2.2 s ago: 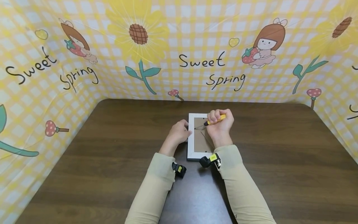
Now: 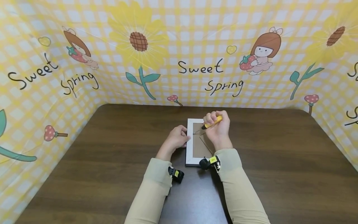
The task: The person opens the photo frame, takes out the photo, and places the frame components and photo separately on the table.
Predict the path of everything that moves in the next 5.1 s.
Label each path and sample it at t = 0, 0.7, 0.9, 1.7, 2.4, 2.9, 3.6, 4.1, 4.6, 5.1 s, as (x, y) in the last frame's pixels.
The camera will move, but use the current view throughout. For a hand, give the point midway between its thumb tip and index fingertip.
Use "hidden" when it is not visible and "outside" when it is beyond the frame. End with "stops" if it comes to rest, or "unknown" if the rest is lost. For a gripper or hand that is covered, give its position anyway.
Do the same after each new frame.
yellow-handled screwdriver: (209, 124) (212, 123) (217, 122) (236, 116) (235, 128) (228, 129) (229, 129) (231, 129) (233, 130) (236, 131)
left hand: (183, 134) (183, 134) (183, 135) (183, 153) (183, 158) (182, 157) (183, 154) (181, 150) (179, 146) (179, 143)
right hand: (209, 116) (216, 113) (213, 111) (219, 115) (223, 133) (217, 135) (221, 135) (221, 132) (224, 130) (223, 134)

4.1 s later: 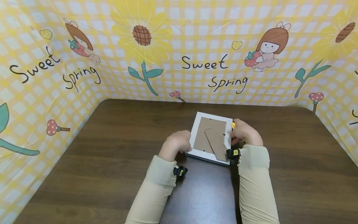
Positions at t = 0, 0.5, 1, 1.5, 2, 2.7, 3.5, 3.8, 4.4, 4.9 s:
yellow-handled screwdriver: (234, 126) (236, 128) (239, 128) (240, 129) (244, 130) (245, 130) (248, 123) (241, 123) (242, 125) (245, 128)
left hand: (183, 147) (181, 142) (182, 140) (182, 140) (182, 139) (183, 137) (180, 131) (179, 139) (182, 138) (183, 136)
right hand: (224, 130) (227, 127) (226, 132) (229, 133) (231, 138) (233, 138) (237, 129) (232, 129) (232, 132) (234, 135)

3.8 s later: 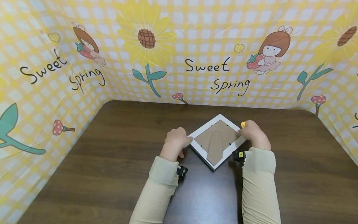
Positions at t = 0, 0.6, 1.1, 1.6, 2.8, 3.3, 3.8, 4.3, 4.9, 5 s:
yellow-handled screwdriver: (243, 125) (244, 127) (247, 130) (248, 131) (252, 120) (227, 120) (220, 124) (217, 127) stops
left hand: (182, 140) (184, 139) (185, 137) (186, 134) (187, 128) (187, 128) (187, 130) (188, 131) (189, 134) (189, 134)
right hand: (234, 131) (234, 134) (237, 137) (235, 139) (244, 104) (233, 106) (228, 113) (224, 118) (222, 121) (222, 121)

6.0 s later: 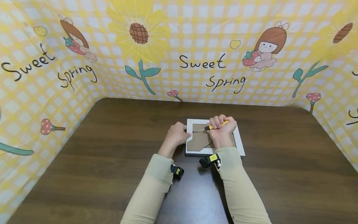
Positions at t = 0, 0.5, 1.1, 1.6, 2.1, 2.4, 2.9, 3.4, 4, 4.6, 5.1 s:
yellow-handled screwdriver: (212, 127) (210, 125) (205, 123) (202, 121) (196, 117) (199, 119) (209, 124) (211, 126) (217, 119) (251, 117) (258, 133)
left hand: (184, 130) (184, 131) (184, 132) (185, 134) (181, 137) (184, 135) (184, 131) (183, 130) (183, 130) (180, 137) (182, 143)
right hand: (216, 120) (213, 117) (204, 114) (197, 115) (189, 115) (194, 114) (209, 115) (216, 115) (222, 107) (236, 99) (236, 124)

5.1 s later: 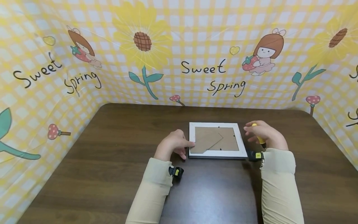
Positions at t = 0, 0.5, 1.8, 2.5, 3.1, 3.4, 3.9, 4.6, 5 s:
yellow-handled screwdriver: (259, 136) (253, 137) (252, 138) (254, 138) (254, 129) (251, 129) (250, 129) (250, 132) (249, 133)
left hand: (184, 146) (186, 146) (184, 140) (184, 137) (181, 135) (182, 138) (182, 138) (183, 136) (181, 134)
right hand: (238, 126) (232, 133) (233, 132) (234, 134) (239, 131) (236, 132) (236, 133) (236, 138) (236, 141)

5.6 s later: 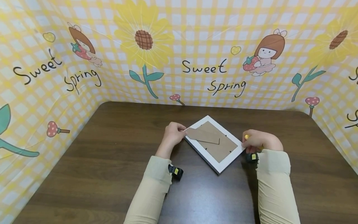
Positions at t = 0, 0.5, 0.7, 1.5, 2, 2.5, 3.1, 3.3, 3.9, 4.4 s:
yellow-handled screwdriver: (247, 138) (245, 140) (244, 141) (234, 131) (231, 133) (231, 134) (236, 134) (237, 134) (243, 125) (229, 125)
left hand: (181, 130) (181, 128) (181, 128) (182, 139) (186, 143) (186, 141) (187, 137) stops
right hand: (235, 146) (234, 150) (233, 151) (223, 134) (220, 139) (221, 140) (222, 140) (223, 141) (224, 112) (230, 108)

